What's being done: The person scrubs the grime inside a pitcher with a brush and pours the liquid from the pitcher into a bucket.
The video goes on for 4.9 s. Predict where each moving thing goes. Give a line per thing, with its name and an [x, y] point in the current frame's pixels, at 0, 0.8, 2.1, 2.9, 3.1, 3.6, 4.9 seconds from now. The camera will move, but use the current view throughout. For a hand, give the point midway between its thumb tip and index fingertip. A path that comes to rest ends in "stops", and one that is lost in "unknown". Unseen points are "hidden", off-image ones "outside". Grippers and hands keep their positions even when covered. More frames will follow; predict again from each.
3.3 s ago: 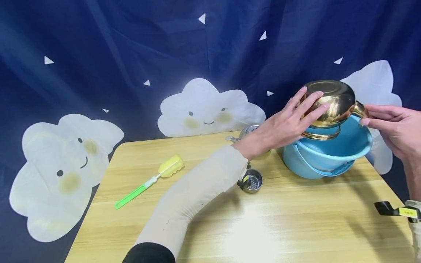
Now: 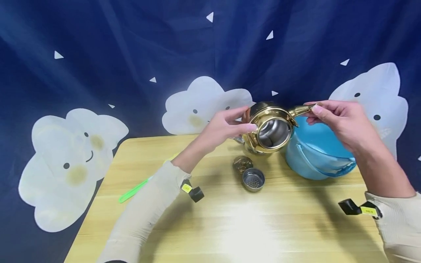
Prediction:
gold metal teapot: [270, 128] [227, 132] [205, 144] [206, 152] [205, 153] [204, 154] [202, 158]
left hand: [254, 117] [222, 118] [200, 128] [200, 136] [200, 138] [198, 138] [197, 142]
right hand: [309, 107] [276, 113] [246, 137] [241, 146] [240, 147] stops

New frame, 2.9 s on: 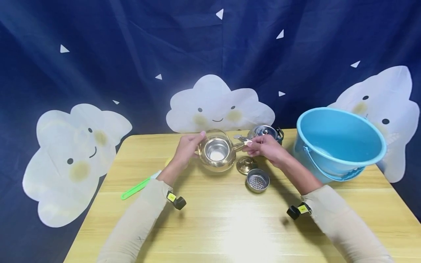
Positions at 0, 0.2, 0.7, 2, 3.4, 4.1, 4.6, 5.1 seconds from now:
left hand: [205, 135] [204, 137] [203, 137] [202, 141] [206, 131] [224, 125] [239, 123] [254, 125]
right hand: [246, 146] [245, 147] [243, 148] [242, 149] [255, 147] [263, 142] [271, 140] [273, 141]

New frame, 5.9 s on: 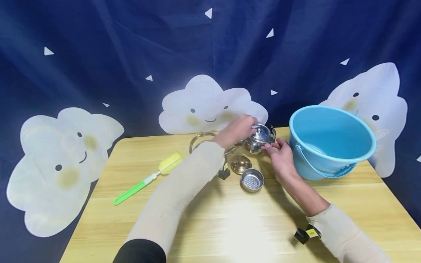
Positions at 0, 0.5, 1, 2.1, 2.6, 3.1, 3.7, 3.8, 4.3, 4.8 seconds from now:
silver metal teapot: [259, 140] [259, 140] [259, 140] [259, 133] [256, 126] [251, 127] [243, 137] [241, 139] [237, 153] [233, 169]
silver teapot lid: [261, 132] [261, 133] [262, 134] [261, 127] [259, 120] [253, 120] [243, 129] [242, 132] [238, 146] [234, 162]
left hand: [256, 128] [258, 129] [260, 131] [260, 123] [257, 115] [253, 114] [243, 125] [242, 128] [237, 142] [233, 159]
right hand: [271, 141] [269, 140] [267, 141] [267, 134] [265, 128] [261, 127] [253, 138] [252, 141] [250, 153] [247, 166]

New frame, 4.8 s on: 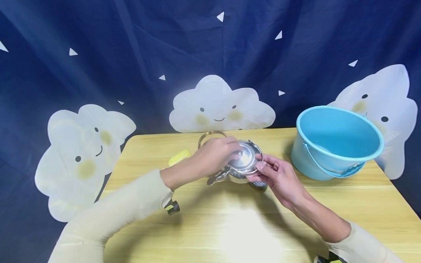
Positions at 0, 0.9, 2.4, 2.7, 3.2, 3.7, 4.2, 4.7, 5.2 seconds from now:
silver metal teapot: [241, 163] [232, 185] [224, 188] stops
silver teapot lid: [241, 157] [231, 179] [223, 180] [224, 180] [224, 180] [225, 179] [225, 179] [224, 178] [220, 174]
left hand: [240, 155] [230, 179] [223, 182] [223, 181] [225, 179] [224, 179] [224, 179] [223, 177] [219, 172]
right hand: [254, 162] [244, 181] [232, 167] [235, 172] [234, 163] [234, 165] stops

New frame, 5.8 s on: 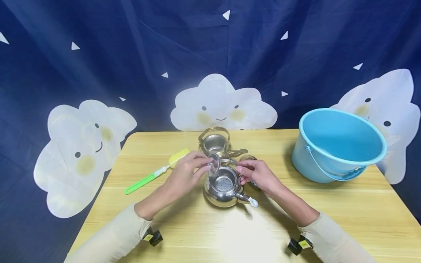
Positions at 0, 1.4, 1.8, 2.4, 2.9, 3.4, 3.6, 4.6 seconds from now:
silver teapot lid: [214, 164] [196, 166] [194, 167] [195, 171] [196, 172] [197, 173] [197, 174] hidden
left hand: [210, 165] [194, 166] [192, 167] [194, 170] [196, 170] [197, 171] [198, 171] [206, 165]

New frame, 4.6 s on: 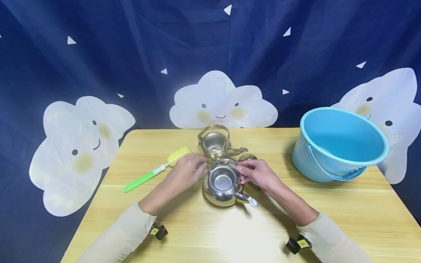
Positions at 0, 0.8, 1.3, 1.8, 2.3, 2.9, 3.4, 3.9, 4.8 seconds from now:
left hand: [205, 164] [220, 168] [225, 170] [227, 170] [227, 169] [227, 169] [226, 167] [224, 166] [220, 159]

